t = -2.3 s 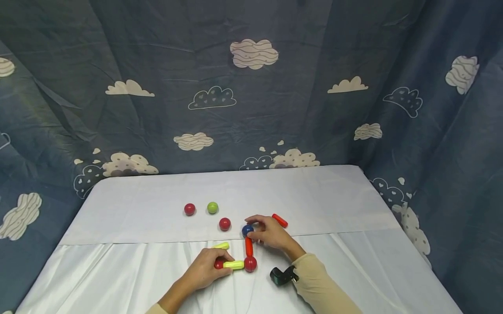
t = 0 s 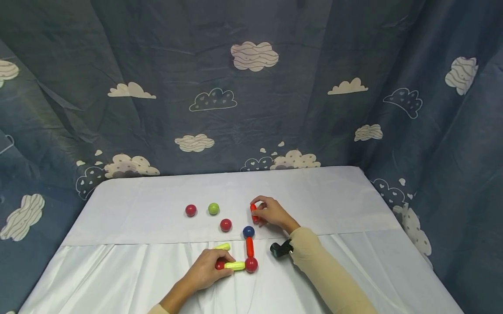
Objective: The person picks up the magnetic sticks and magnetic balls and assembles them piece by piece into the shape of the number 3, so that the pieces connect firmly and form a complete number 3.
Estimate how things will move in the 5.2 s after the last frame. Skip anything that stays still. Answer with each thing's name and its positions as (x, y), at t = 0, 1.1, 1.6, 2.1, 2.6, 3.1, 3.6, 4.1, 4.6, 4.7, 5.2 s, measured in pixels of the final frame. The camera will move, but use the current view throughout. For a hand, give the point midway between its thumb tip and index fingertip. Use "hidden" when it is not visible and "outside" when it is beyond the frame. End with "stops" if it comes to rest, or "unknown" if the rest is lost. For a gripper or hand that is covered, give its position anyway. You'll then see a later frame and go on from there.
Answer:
red magnetic stick: (255, 213) (247, 216) stops
red magnetic ball: (226, 225) (226, 225) (226, 225) (226, 225) (226, 225) (226, 225) (226, 224) (225, 225) (224, 220) (225, 215) (232, 201)
right hand: (259, 209) (251, 212) (251, 214) (251, 213) (249, 211) (239, 215) (234, 223) (232, 226) (230, 220) (230, 216) (237, 199)

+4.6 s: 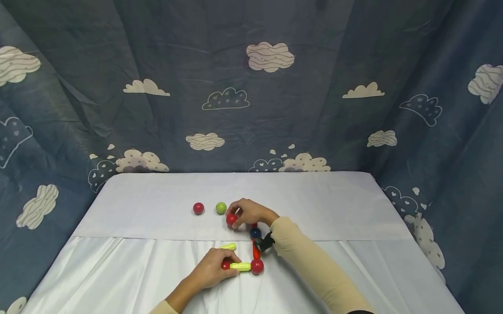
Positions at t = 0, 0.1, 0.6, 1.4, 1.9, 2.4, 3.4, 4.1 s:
red magnetic ball: (232, 220) (232, 215) (240, 201) (253, 196) (254, 200) (254, 204) (252, 208) (253, 208)
right hand: (238, 221) (237, 216) (245, 200) (256, 195) (258, 198) (259, 200) (257, 204) (257, 204)

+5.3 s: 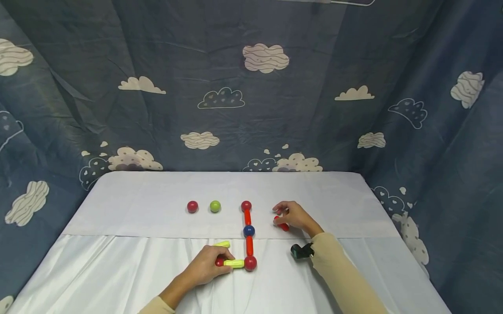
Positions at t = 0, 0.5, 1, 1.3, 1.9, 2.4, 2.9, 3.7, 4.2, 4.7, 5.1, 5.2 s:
red magnetic stick: (281, 223) (281, 223) (278, 222) (271, 215) (247, 199) (235, 200) (232, 203) (232, 204) stops
right hand: (280, 215) (286, 224) (286, 224) (278, 216) (257, 201) (245, 201) (241, 203) (242, 205) (243, 201) (255, 200) (258, 208) (258, 210)

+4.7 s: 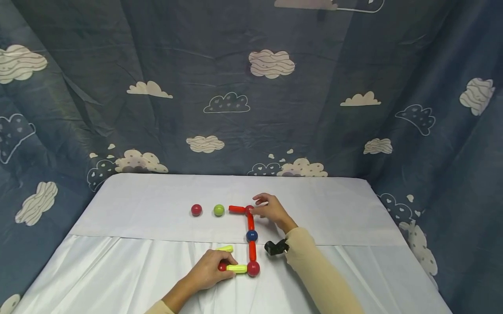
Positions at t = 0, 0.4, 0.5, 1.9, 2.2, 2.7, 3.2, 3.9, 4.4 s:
left hand: (244, 269) (244, 269) (244, 269) (244, 269) (244, 270) (244, 264) (230, 221) (230, 210) (231, 211)
right hand: (259, 205) (262, 212) (262, 214) (257, 219) stops

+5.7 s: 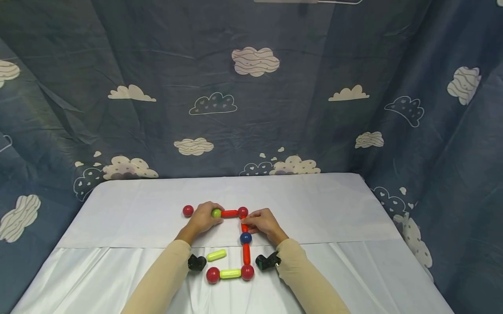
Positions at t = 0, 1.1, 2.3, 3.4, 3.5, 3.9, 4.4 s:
yellow magnetic stick: (216, 255) (216, 255) (216, 255) (216, 250) (216, 247) (220, 239) (227, 239)
left hand: (231, 215) (231, 215) (223, 239) (225, 248) (225, 246) (229, 237) (236, 238)

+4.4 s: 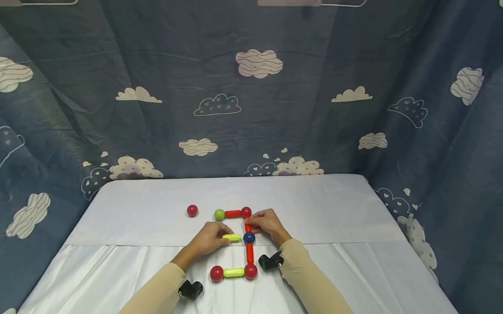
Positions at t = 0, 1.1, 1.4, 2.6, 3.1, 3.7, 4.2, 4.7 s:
red magnetic ball: (193, 211) (193, 211) (193, 211) (192, 211) (195, 214) (209, 231) (216, 237) (219, 238)
left hand: (240, 237) (238, 236) (225, 225) (202, 208) (204, 213) (218, 230) (226, 235) (230, 238)

